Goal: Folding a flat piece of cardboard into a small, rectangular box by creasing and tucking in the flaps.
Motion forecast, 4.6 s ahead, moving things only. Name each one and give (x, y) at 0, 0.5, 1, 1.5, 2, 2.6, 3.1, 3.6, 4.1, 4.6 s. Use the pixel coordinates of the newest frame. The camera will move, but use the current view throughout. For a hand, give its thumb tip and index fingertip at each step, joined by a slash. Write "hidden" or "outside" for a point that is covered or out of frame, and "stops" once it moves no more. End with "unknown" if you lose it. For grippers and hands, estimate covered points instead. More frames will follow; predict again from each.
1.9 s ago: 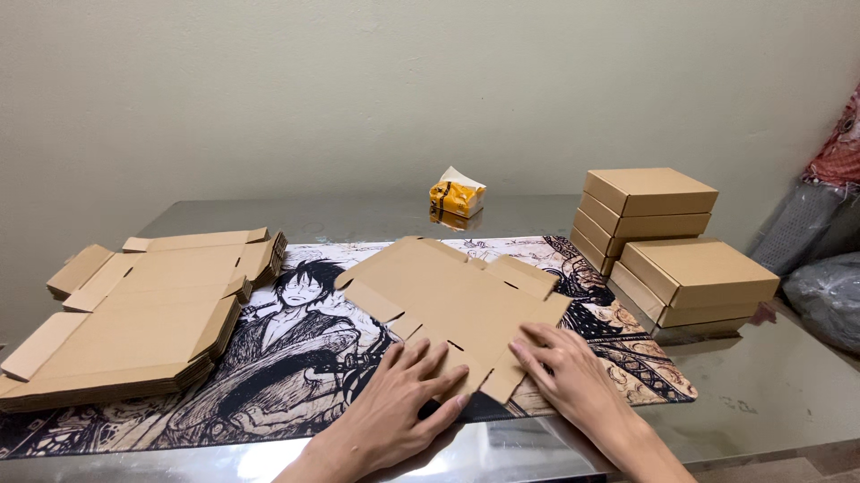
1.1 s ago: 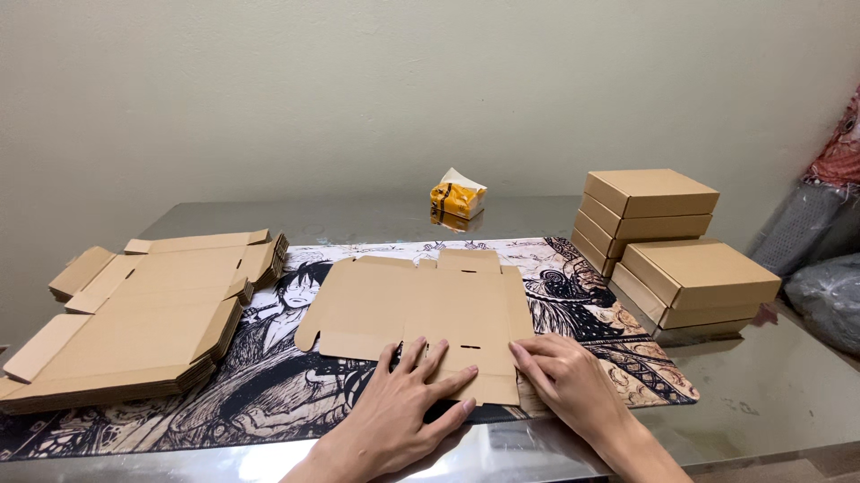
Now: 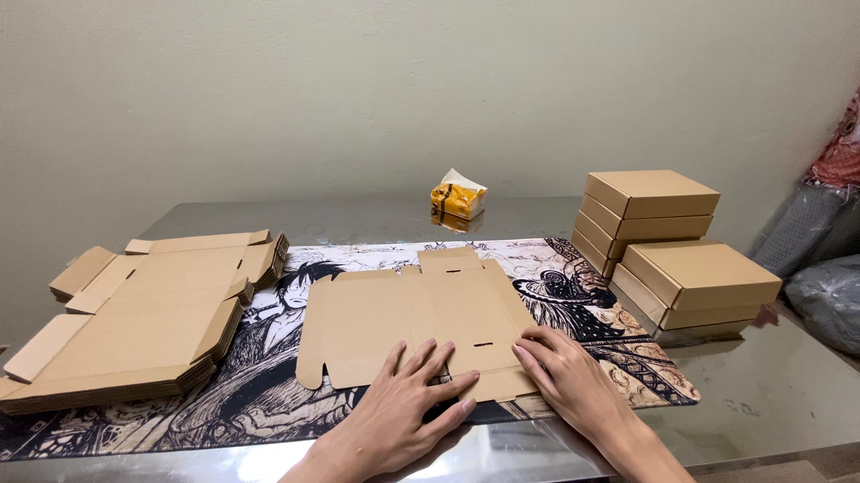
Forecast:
flat brown cardboard box blank: (419, 323) (420, 323) (421, 323) (423, 322) (424, 322) (433, 318) (438, 316) (440, 316) (441, 317) (448, 317)
right hand: (521, 361)/(518, 354) (514, 365)/(515, 356) (507, 373)/(500, 358) (515, 363)/(515, 367) (523, 358)/(530, 372) (525, 357)/(533, 373) (517, 359)/(522, 370) (506, 370)/(509, 375) (503, 373)/(503, 372) (508, 366)/(510, 374)

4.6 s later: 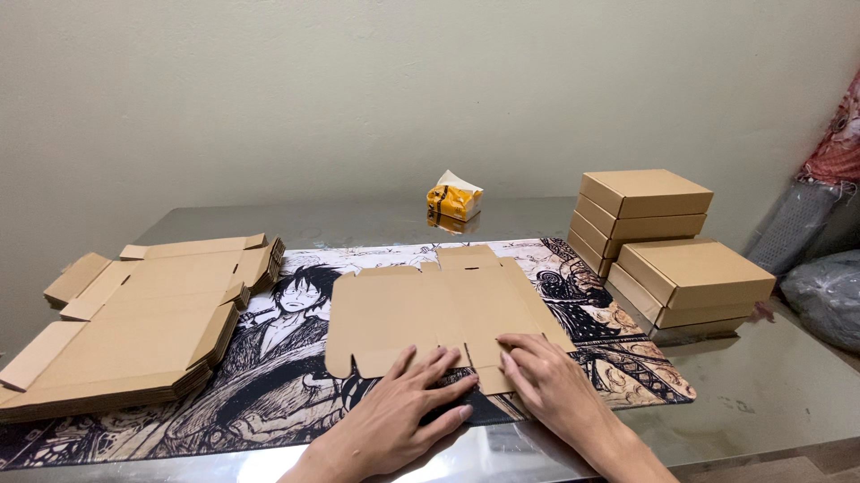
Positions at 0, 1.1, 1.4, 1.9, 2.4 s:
flat brown cardboard box blank: (445, 318) (460, 316) (470, 316) stops
right hand: (505, 367)/(507, 375) (502, 369)/(496, 353) (508, 365)/(511, 362) (501, 374)/(490, 359) (499, 380)/(483, 356)

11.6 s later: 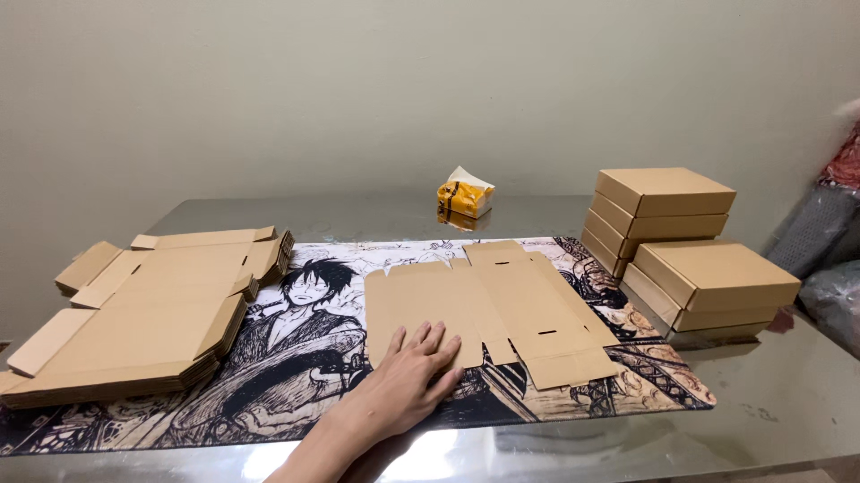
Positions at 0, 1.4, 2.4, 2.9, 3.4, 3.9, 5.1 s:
flat brown cardboard box blank: (480, 310) (475, 307) (461, 316) (456, 321) stops
left hand: (461, 378)/(461, 343) (421, 301)/(397, 286) (424, 298)/(394, 282) (439, 299)/(392, 285) (457, 310)/(445, 290) stops
right hand: (759, 78)/(752, 126) (469, 323)/(488, 300) (448, 297)/(464, 280) (476, 295)/(488, 279) stops

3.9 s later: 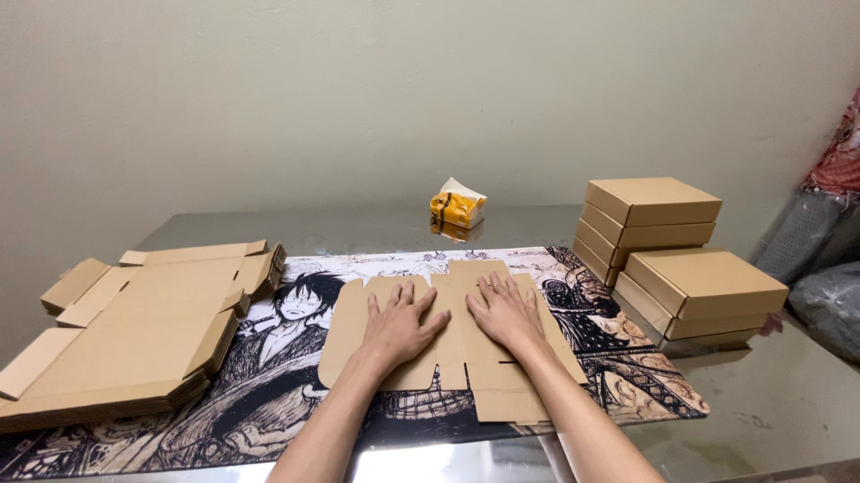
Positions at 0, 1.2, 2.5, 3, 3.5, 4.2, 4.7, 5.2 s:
left hand: (448, 318)/(436, 296) (449, 318)/(437, 297) (451, 319)/(435, 300) (470, 326)/(451, 301) (470, 328)/(458, 305) stops

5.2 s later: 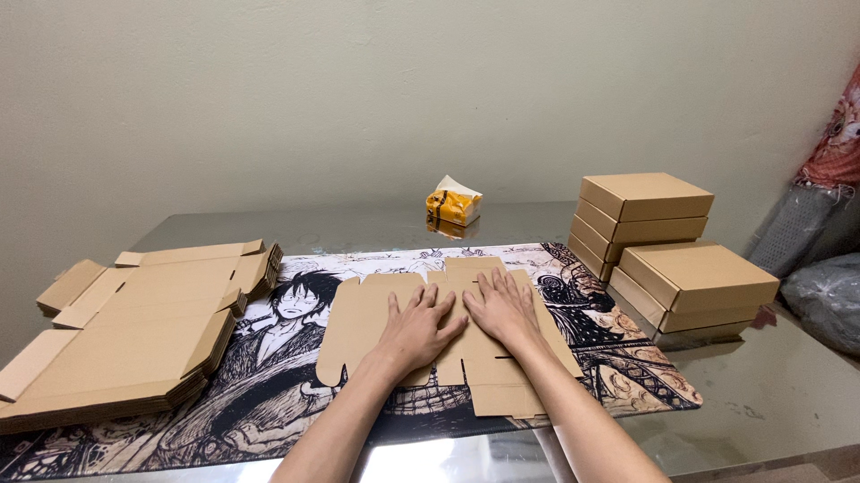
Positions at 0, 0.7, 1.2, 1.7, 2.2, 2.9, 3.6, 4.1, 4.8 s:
left hand: (466, 324)/(457, 300) (467, 323)/(458, 300) (471, 330)/(456, 301) (471, 326)/(454, 298) (513, 359)/(473, 314) (512, 361)/(474, 311) (494, 383)/(474, 377) (445, 393)/(445, 368) (445, 393)/(447, 368)
right hand: (465, 295)/(480, 280) (464, 297)/(479, 281) (468, 289)/(479, 274) (502, 309)/(510, 290) (520, 321)/(518, 299) (545, 378)/(543, 338) (543, 382)/(530, 344) (544, 380)/(529, 352) (543, 380)/(536, 355)

